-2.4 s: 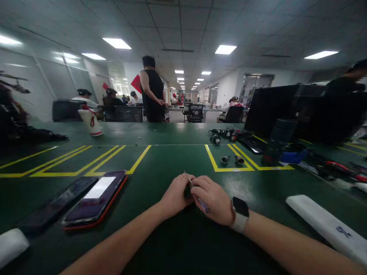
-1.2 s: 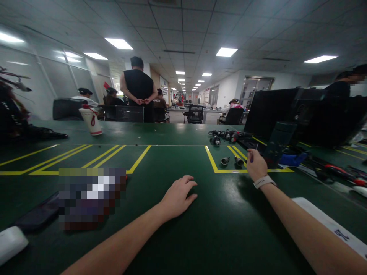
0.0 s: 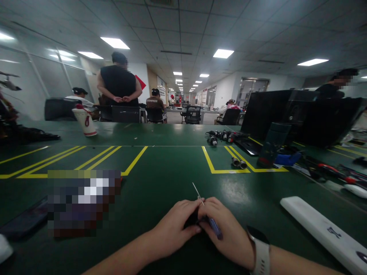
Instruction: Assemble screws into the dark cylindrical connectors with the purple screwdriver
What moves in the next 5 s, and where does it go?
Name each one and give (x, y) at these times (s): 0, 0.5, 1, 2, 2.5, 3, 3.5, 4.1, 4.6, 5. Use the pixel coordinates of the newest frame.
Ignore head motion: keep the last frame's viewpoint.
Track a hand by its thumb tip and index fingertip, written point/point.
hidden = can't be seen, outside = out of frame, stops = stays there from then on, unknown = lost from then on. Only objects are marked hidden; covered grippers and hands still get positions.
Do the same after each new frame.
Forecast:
purple screwdriver: (209, 216) (223, 209) (225, 204) (229, 200) (230, 200) (233, 199) (225, 207) (223, 206) (222, 219) (215, 233)
dark cylindrical connector: (193, 218) (201, 217) (204, 207) (192, 202) (193, 197) (197, 199) (185, 193) (187, 196) (187, 197) (188, 202)
left hand: (200, 231)/(208, 203) (194, 227)/(205, 202) (199, 229)/(210, 225) (190, 202)/(195, 190) (190, 215)/(205, 211) (193, 219)/(210, 214) (181, 192)/(183, 184) (184, 195)/(188, 186) (188, 202)/(189, 187) (191, 203)/(191, 193)
right hand: (207, 223)/(201, 227) (217, 211)/(209, 208) (216, 205)/(209, 201) (218, 193)/(220, 201) (219, 193)/(221, 203) (223, 191)/(224, 200) (211, 197)/(215, 214) (207, 197)/(216, 215) (210, 214)/(211, 229) (201, 229)/(205, 239)

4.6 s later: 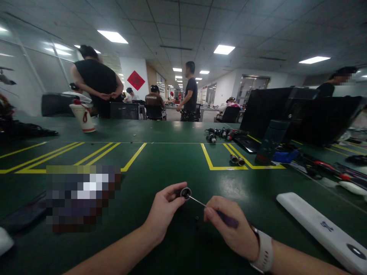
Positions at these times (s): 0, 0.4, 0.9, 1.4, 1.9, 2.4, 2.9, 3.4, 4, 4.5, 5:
purple screwdriver: (218, 214) (211, 227) (209, 232) (224, 211) (220, 208) (223, 222) (215, 231) (212, 233) (225, 231) (224, 203) (223, 206)
dark cylindrical connector: (185, 193) (186, 198) (185, 199) (183, 197) (186, 200) (185, 198) (188, 199) (187, 202) (188, 203) (190, 218) (190, 219)
left hand: (186, 198)/(187, 183) (188, 198)/(189, 188) (188, 198)/(188, 191) (186, 196)/(186, 189) (187, 199)/(187, 190) (186, 198)/(187, 186) (192, 202)/(192, 187) (191, 199)/(192, 190) (191, 200)/(192, 194) (193, 215)/(197, 210) (194, 217)/(197, 210)
right hand: (206, 208)/(207, 223) (198, 223)/(201, 233) (197, 226)/(201, 237) (210, 202)/(217, 223) (206, 198)/(214, 217) (210, 213)/(221, 232) (202, 226)/(205, 236) (201, 230)/(204, 241) (210, 219)/(216, 239) (211, 195)/(219, 214) (207, 196)/(214, 215)

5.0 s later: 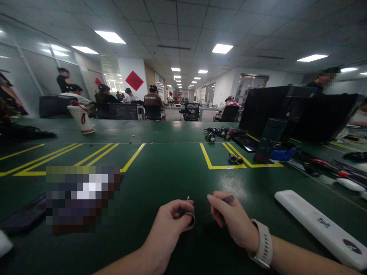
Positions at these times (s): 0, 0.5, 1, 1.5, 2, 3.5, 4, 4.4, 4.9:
purple screwdriver: (221, 205) (221, 200) (225, 195) (222, 228) (217, 240) (219, 243) (218, 214) (218, 215) (217, 223)
dark cylindrical connector: (189, 218) (189, 211) (189, 203) (192, 207) (192, 210) (191, 210) (185, 201) (186, 201) (188, 202)
left hand: (193, 216)/(196, 209) (190, 210)/(193, 199) (189, 205)/(189, 193) (194, 208)/(194, 194) (194, 209)/(197, 197) (192, 209)/(197, 195) (188, 202)/(187, 188) (187, 201)/(186, 193) (190, 204)/(189, 192)
right hand: (206, 195)/(212, 213) (213, 186)/(217, 203) (222, 180)/(224, 196) (211, 222)/(216, 239) (204, 234)/(208, 250) (206, 233)/(210, 250) (205, 210)/(203, 224) (206, 211)/(204, 225) (206, 217)/(205, 230)

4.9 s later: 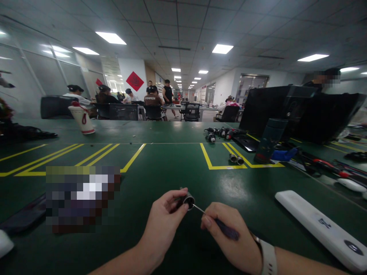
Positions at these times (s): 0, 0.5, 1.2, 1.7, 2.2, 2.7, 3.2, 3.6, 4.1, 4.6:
purple screwdriver: (217, 223) (201, 222) (202, 223) (204, 224) (215, 207) (212, 198) (216, 202) (216, 214) (214, 232) (218, 201)
dark cylindrical connector: (188, 202) (190, 199) (187, 198) (189, 200) (186, 197) (184, 195) (181, 196) (185, 199) (189, 203) (184, 196)
left hand: (190, 204)/(190, 192) (192, 202)/(189, 191) (187, 197)/(188, 187) (193, 202)/(190, 188) (190, 198)/(187, 186) (184, 195)/(184, 184) (184, 198)/(183, 184) (186, 203)/(186, 186) (193, 209)/(192, 192) (187, 198)/(185, 187)
right hand: (206, 218)/(205, 231) (196, 233)/(201, 246) (198, 234)/(199, 242) (200, 233)/(201, 244) (205, 202)/(202, 215) (211, 188)/(209, 199) (209, 194)/(209, 205) (204, 211)/(200, 223) (201, 226)/(201, 237) (211, 193)/(210, 205)

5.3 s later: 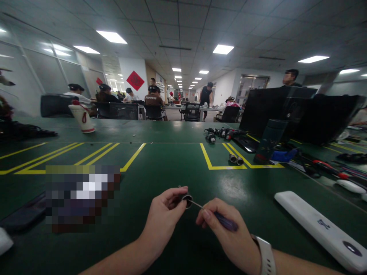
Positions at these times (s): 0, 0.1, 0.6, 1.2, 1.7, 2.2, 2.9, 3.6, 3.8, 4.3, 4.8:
purple screwdriver: (216, 215) (216, 217) (216, 222) (214, 226) (212, 233) (213, 230) (213, 227) (212, 227) (214, 226) (217, 221) (213, 231)
right hand: (204, 212)/(200, 225) (204, 213)/(200, 227) (203, 218)/(200, 230) (205, 226)/(203, 229) (211, 234)/(204, 237) (212, 231)/(202, 240) (213, 230)/(208, 236) (214, 232)/(205, 244) (215, 228)/(209, 240) (211, 218)/(209, 232) (208, 230)/(203, 241)

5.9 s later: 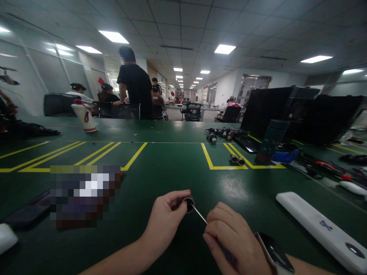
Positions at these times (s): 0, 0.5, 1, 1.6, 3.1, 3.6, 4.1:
purple screwdriver: (214, 235) (214, 235) (214, 235) (216, 235) (207, 231) (209, 233) (203, 197)
left hand: (190, 202)/(194, 193) (188, 203)/(193, 194) (190, 202)/(195, 194) (190, 202)/(194, 194) (191, 203)/(195, 194) (191, 203)/(193, 194) (199, 211)/(196, 194)
right hand: (210, 234)/(206, 246) (210, 235)/(205, 245) (211, 235)/(206, 245) (212, 235)/(208, 248) (207, 239)/(202, 251) (210, 240)/(206, 254) (196, 216)/(193, 204)

